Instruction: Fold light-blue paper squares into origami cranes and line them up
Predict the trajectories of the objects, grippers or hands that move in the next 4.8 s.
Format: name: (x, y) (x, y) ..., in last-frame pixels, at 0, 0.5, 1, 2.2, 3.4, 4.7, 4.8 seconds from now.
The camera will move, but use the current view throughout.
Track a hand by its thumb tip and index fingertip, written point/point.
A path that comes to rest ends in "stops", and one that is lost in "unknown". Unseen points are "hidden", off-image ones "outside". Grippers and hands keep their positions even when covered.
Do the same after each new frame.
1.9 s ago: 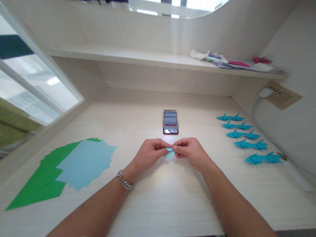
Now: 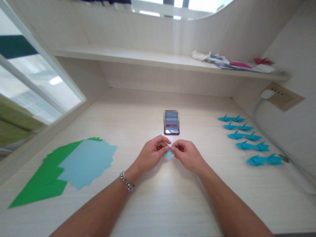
light-blue folded origami paper: (168, 151) (168, 149) (168, 147) (168, 147) (167, 149) (179, 147) (175, 152)
left hand: (170, 148)/(170, 144) (170, 147)/(169, 141) (170, 145)/(169, 148) (170, 145)/(170, 148) (170, 150)/(172, 150) (165, 149)/(166, 153) (170, 147)/(172, 148)
right hand: (171, 148)/(172, 152) (172, 147)/(172, 151) (175, 143)/(174, 148) (175, 144)/(176, 150) (177, 151)/(174, 154) (185, 140)/(186, 145) (181, 144)/(183, 148)

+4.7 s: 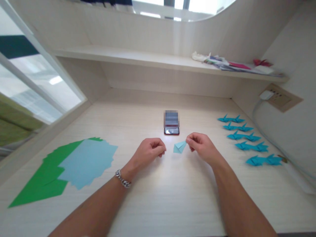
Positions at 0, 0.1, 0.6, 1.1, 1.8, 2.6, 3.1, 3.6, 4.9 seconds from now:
light-blue folded origami paper: (179, 147) (176, 152) (173, 149) (170, 142) (172, 140) (171, 145) (172, 145) (171, 144) (170, 147)
left hand: (166, 149)/(167, 153) (170, 147)/(172, 149) (175, 151)/(174, 148) (172, 145)/(169, 139) (172, 145)/(173, 142) (171, 142)/(171, 145) (172, 142)/(170, 144) (170, 141)/(170, 141) (169, 143)/(169, 139)
right hand: (185, 140)/(186, 146) (182, 144)/(184, 148) (175, 145)/(178, 150) (173, 145)/(174, 151) (173, 147)/(174, 136) (175, 140)/(176, 141) (178, 142)/(175, 144) (179, 142)/(173, 137) (174, 145)/(174, 143)

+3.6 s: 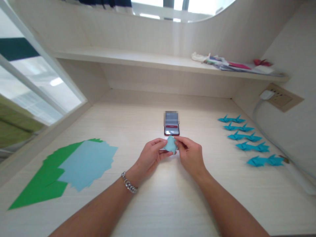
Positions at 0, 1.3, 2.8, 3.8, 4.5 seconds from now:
right hand: (178, 143)/(173, 138) (174, 146)/(173, 144) (177, 140)/(176, 138) (172, 143)/(170, 144) (170, 146)/(168, 144)

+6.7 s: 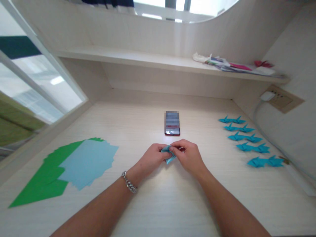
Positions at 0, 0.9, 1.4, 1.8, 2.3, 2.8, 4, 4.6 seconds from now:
light-blue folded origami paper: (168, 153) (168, 149) (169, 147) (173, 144) (174, 149) (175, 149) (172, 150) (172, 150)
left hand: (172, 156)/(175, 158) (171, 147)/(174, 145) (173, 149)/(175, 140) (169, 140)/(173, 137) (172, 150)/(174, 141) (173, 147)/(176, 140) stops
right hand: (172, 148)/(169, 147) (173, 149)/(171, 147) (173, 146)/(170, 143) (175, 143)/(173, 139) (174, 145)/(173, 143) (174, 147)/(174, 143) (174, 144)/(171, 141) (173, 146)/(171, 142)

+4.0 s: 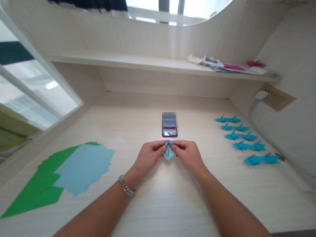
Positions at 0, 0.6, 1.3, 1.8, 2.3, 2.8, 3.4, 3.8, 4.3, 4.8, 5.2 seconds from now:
light-blue folded origami paper: (169, 151) (169, 152) (170, 153) (169, 156) (169, 156) (169, 158) stops
left hand: (169, 147)/(172, 141) (170, 148)/(173, 142) (172, 151)/(174, 149) (172, 153)/(171, 153) stops
right hand: (171, 146)/(168, 142) (170, 148)/(168, 144) (173, 145)/(170, 144) (172, 147)/(169, 145) (173, 144)/(171, 146) (170, 149)/(170, 149) (169, 149)/(169, 149) (170, 147)/(169, 147) (174, 148)/(172, 146) (176, 142)/(174, 144) (172, 148)/(171, 149)

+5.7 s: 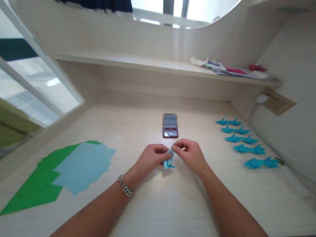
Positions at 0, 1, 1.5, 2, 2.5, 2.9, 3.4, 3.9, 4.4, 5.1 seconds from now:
light-blue folded origami paper: (168, 159) (170, 151) (169, 151) (169, 151) (170, 151) (170, 147) (170, 146) (169, 145) (168, 146) (167, 151)
left hand: (174, 156)/(172, 155) (171, 148)/(171, 142) (169, 147)/(170, 143) (169, 148)/(169, 145) (170, 148)/(170, 145) (169, 146)/(168, 142) (169, 146)/(168, 142) (169, 148)/(167, 142) (170, 150)/(168, 142) (169, 148)/(167, 144)
right hand: (174, 147)/(173, 147) (172, 147)/(172, 143) (172, 147)/(171, 143) (172, 147)/(171, 144) (172, 147)/(173, 144) (171, 147)/(173, 140) (171, 150)/(173, 139) (169, 152)/(172, 141) (167, 155)/(169, 142) (168, 147)/(170, 150)

